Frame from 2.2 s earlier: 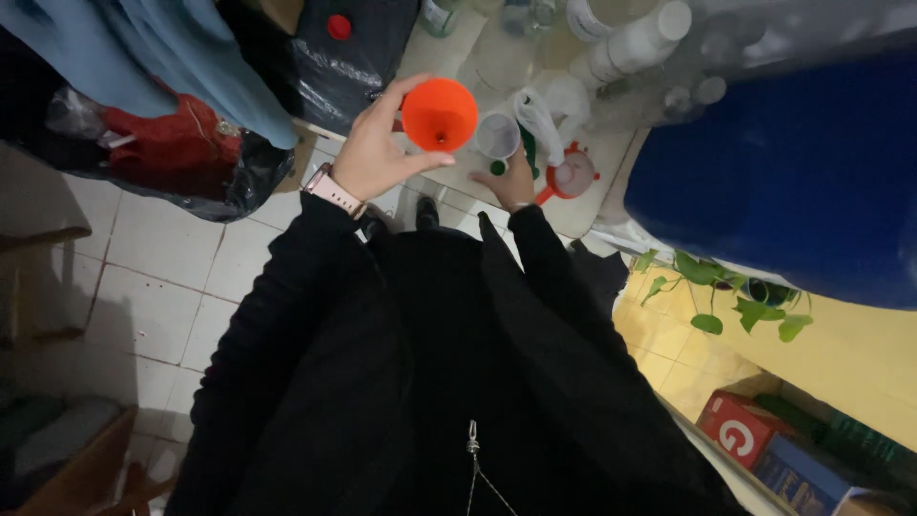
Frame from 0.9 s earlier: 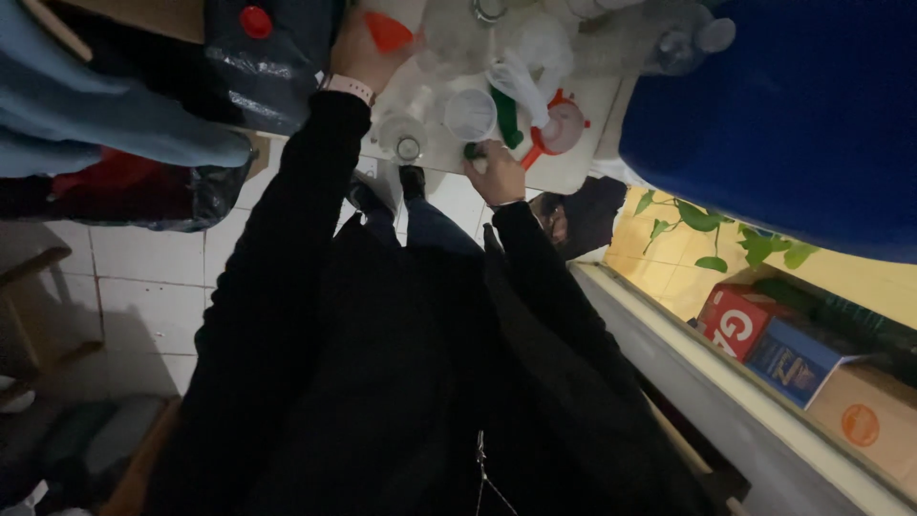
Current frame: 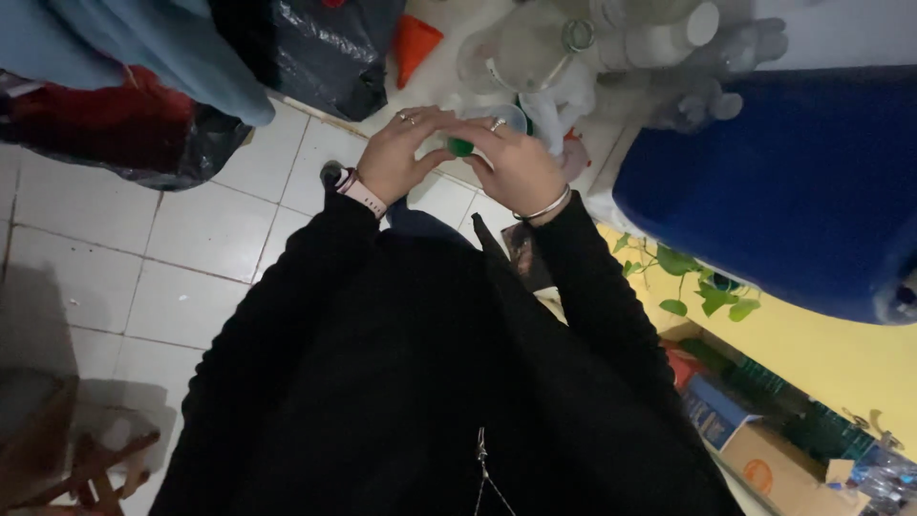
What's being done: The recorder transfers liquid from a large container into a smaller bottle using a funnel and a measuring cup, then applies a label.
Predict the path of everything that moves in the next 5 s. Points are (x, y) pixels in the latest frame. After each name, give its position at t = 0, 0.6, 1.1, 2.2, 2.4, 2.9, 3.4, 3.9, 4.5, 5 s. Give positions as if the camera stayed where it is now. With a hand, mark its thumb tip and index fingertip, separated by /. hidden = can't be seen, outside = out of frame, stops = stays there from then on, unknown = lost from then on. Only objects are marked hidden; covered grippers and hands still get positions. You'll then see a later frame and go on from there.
green bottle cap: (460, 145) (452, 141) (452, 138) (446, 131) (446, 125) (448, 121) (397, 122) (320, 123) stops
large clear plastic bottle with green neck ring: (519, 52) (519, 52) (519, 52) (519, 52) (519, 52) (519, 52) (519, 52) (519, 52) (583, 1) (269, 206)
left hand: (448, 154)/(451, 120) (445, 151)/(447, 114) (444, 149)/(445, 113) (436, 147)/(440, 106) (435, 142)/(444, 107) (444, 137)/(443, 100) (534, 179)/(517, 91) (470, 32)/outside (353, 89)/(341, 19) (310, 274)/(142, 168)
right hand: (467, 160)/(452, 128) (449, 166)/(469, 130) (452, 154)/(450, 118) (434, 140)/(462, 118) (428, 121)/(466, 129) (463, 115)/(459, 111) (534, 154)/(458, 110) (641, 46)/(652, 5) (535, 50)/outside (375, 204)/(329, 29)

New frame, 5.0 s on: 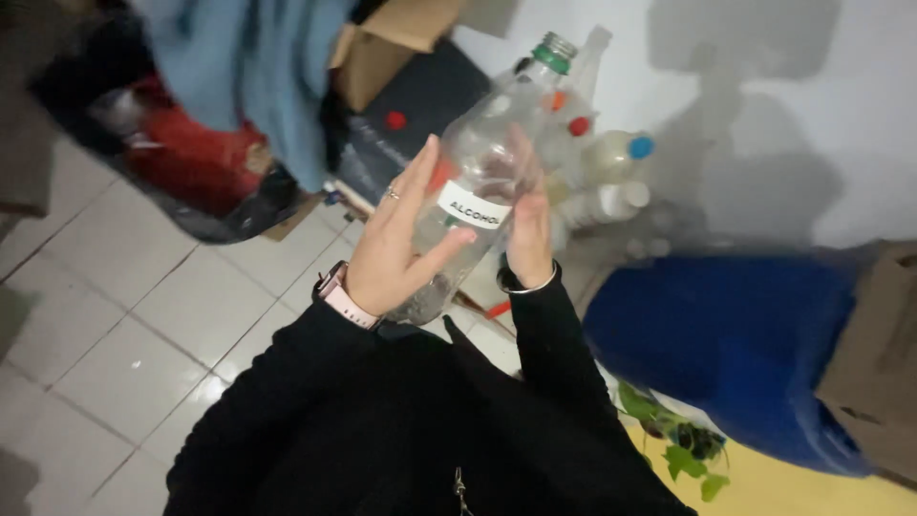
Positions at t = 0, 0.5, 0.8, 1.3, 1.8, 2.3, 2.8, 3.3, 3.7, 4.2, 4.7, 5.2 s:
large clear plastic bottle with green neck ring: (473, 186) (321, 233) (316, 234) (300, 238) (273, 240) (271, 246) (267, 257) (278, 248) (280, 238) (263, 249) (257, 253) (246, 270)
white ALCOHOL label with clear tape: (473, 209) (308, 250) (310, 217) (299, 250) (241, 244) (236, 243) (237, 260) (255, 243) (247, 242) (224, 252) (217, 251) (209, 249)
left hand: (470, 237)/(430, 140) (294, 273)/(270, 235) (290, 316)/(288, 294) (305, 334)/(301, 303) (271, 302)/(224, 270) (252, 291)/(227, 286) (229, 287)/(216, 282) (256, 300)/(236, 279) (293, 309)/(233, 272) (251, 294)/(209, 274) (234, 295)/(206, 271) (249, 298)/(168, 246)
right hand: (533, 203)/(514, 130) (374, 247)/(327, 204) (387, 214)/(325, 208) (376, 238)/(308, 224) (321, 247)/(296, 214) (308, 255)/(295, 221) (311, 262)/(289, 229) (337, 241)/(297, 224) (323, 251)/(306, 212) (300, 278)/(307, 218) (296, 277)/(299, 219) (302, 278)/(293, 227)

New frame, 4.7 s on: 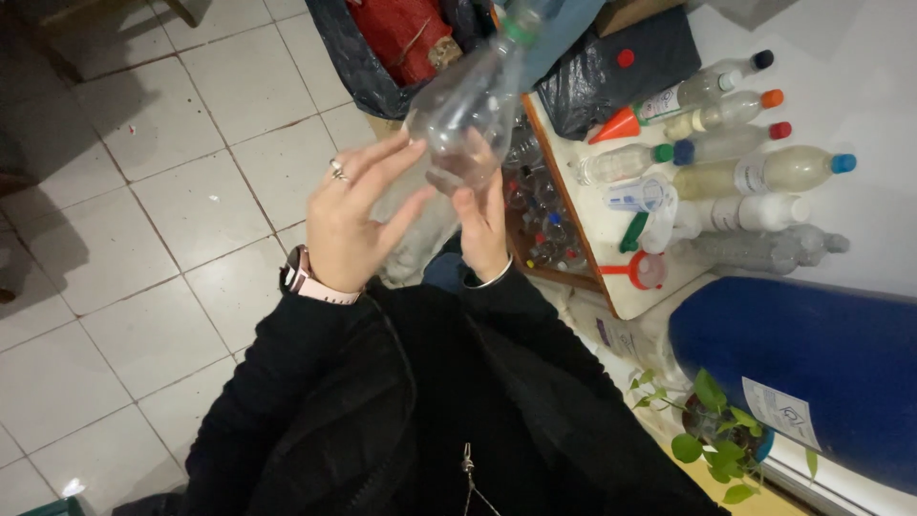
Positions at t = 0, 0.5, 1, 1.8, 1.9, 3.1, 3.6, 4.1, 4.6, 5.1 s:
large clear plastic bottle with green neck ring: (449, 149) (427, 161) (417, 152) (359, 142) (357, 145) (335, 167) (334, 169) (327, 171) (326, 162) (336, 153)
white ALCOHOL label with clear tape: (408, 129) (400, 125) (401, 114) (343, 115) (339, 119) (315, 139) (317, 141) (311, 148) (310, 127) (317, 131)
left hand: (414, 183)/(409, 146) (423, 192)/(383, 103) (388, 169)/(379, 132) (355, 195)/(325, 164) (347, 198)/(321, 166) (328, 216)/(321, 220) (332, 216)/(321, 216) (315, 220)/(304, 223) (291, 217)/(265, 208) (321, 190)/(309, 194)
right hand: (462, 190)/(476, 133) (465, 194)/(464, 138) (432, 186)/(454, 132) (381, 183)/(378, 105) (376, 185)/(370, 108) (356, 205)/(350, 122) (356, 206)/(352, 123) (350, 214)/(346, 134) (345, 199)/(348, 119) (344, 202)/(344, 119)

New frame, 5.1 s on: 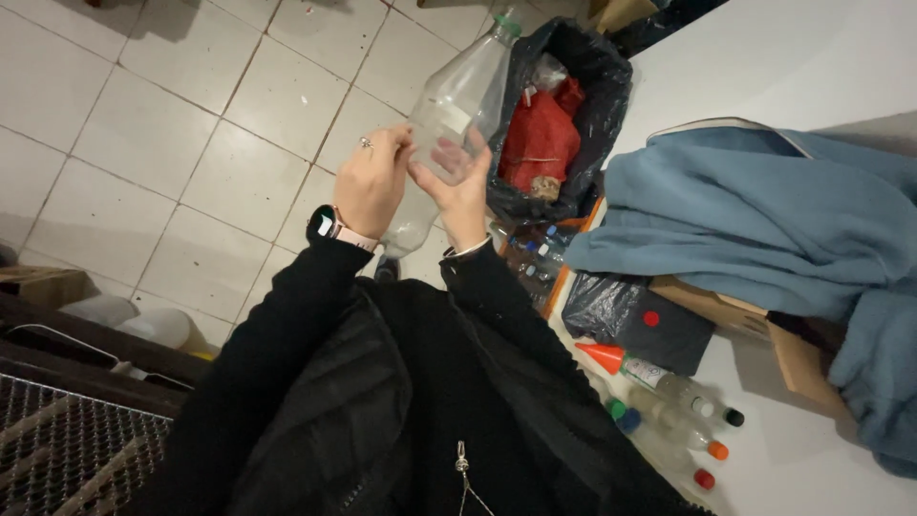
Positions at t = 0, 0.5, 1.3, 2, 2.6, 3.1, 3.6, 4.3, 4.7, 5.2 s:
large clear plastic bottle with green neck ring: (446, 140) (430, 136) (423, 137) (429, 142) (426, 148) (446, 153) (446, 99) (454, 133) (460, 129) (335, 196)
white ALCOHOL label with clear tape: (450, 116) (439, 114) (435, 115) (441, 118) (435, 119) (440, 124) (429, 94) (435, 113) (435, 105) hidden
left hand: (413, 148)/(405, 141) (387, 117)/(378, 112) (398, 134)/(380, 107) (373, 106)/(369, 105) (346, 86)/(351, 85) (357, 90)/(366, 98) (410, 117)/(411, 128) (379, 109)/(380, 114) (364, 99)/(363, 100) (305, 71)/(306, 74)
right hand: (414, 174)/(469, 132) (404, 162)/(458, 128) (404, 166)/(458, 130) (414, 170)/(463, 130) (431, 180)/(460, 130) (468, 169)/(464, 126) (458, 160)/(469, 89) (454, 162)/(480, 113) (461, 155)/(482, 117) (468, 171)/(390, 163)

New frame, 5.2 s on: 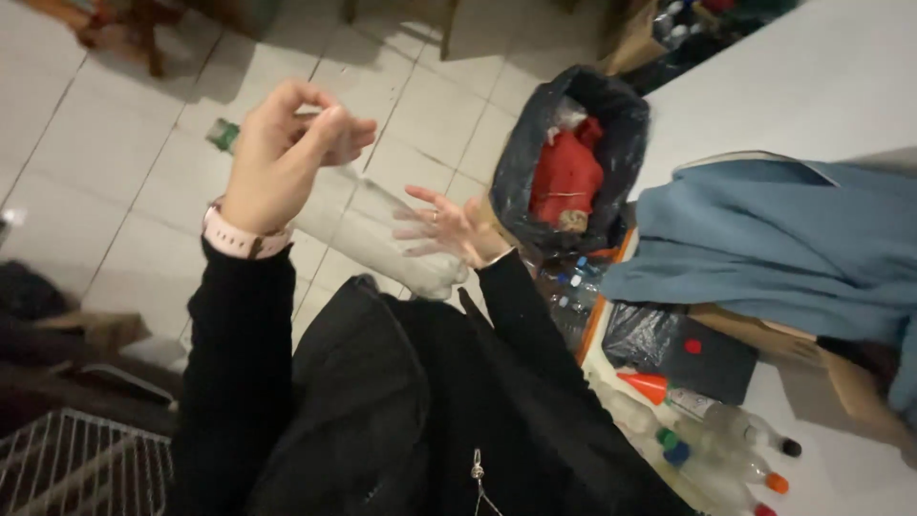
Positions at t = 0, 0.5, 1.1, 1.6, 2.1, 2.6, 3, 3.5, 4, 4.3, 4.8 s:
large clear plastic bottle with green neck ring: (358, 222) (359, 183) (432, 97) (433, 98) (499, 147) (643, 286) (731, 457) outside (740, 506) (723, 493) (728, 472)
white ALCOHOL label with clear tape: hidden hidden (375, 85) (360, 91) (432, 130) (481, 157) (619, 248) (672, 286) (694, 312) (705, 340) (741, 404)
left hand: (335, 110)/(336, 112) (359, 114)/(351, 110) (274, 94)/(266, 96) (248, 92)/(239, 99) (202, 91)/(193, 89) (395, 139)/(390, 134) (573, 198)/(562, 195) (630, 242)/(626, 234) (670, 266)/(663, 256) (689, 286)/(681, 279) (710, 347)/(714, 338)
right hand: (481, 196)/(409, 191) (378, 243)/(377, 182) (395, 162)/(458, 118) (410, 168)/(471, 125) (474, 212)/(489, 165) (576, 313)/(609, 291) (623, 425)/(683, 428) (712, 513)/outside (680, 460)/(726, 492) (667, 459)/(685, 477) (670, 492)/(682, 483)

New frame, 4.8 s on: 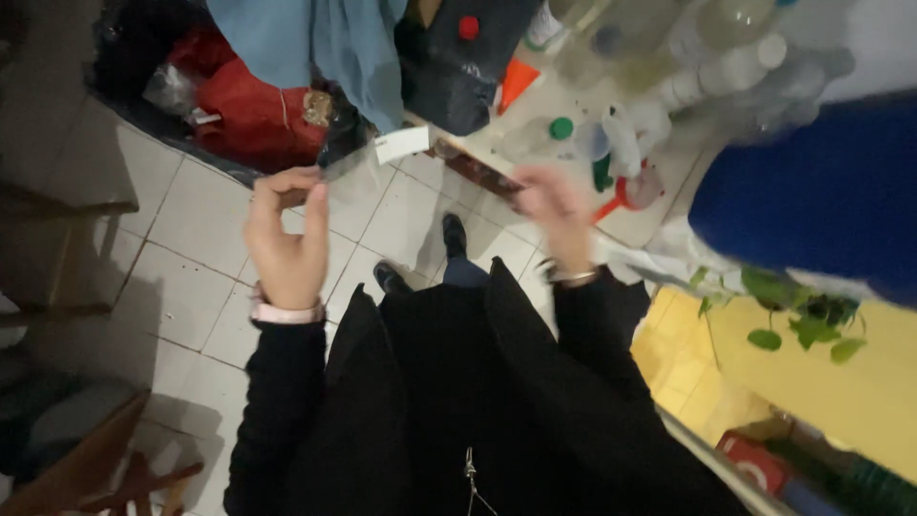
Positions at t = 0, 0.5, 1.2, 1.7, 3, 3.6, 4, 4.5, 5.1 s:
white ALCOHOL label with clear tape: (401, 143) (379, 152) (396, 189) (404, 184) (484, 194) (480, 182) (487, 188) (495, 179) (490, 177)
left hand: (319, 187)/(304, 183) (393, 235)/(388, 230) (374, 185)/(376, 172) (332, 152)/(366, 167) (464, 184)/(460, 179) (461, 171)/(452, 159) (460, 167)/(460, 167) (472, 167)/(469, 161) (471, 157)/(472, 153)
right hand: (527, 200)/(525, 177) (402, 192)/(388, 190) (445, 221)/(445, 216) (448, 214)/(453, 208) (481, 213)/(504, 169) (495, 208)/(495, 193) (500, 200)/(512, 192) (511, 190)/(527, 190) (507, 192)/(525, 177)

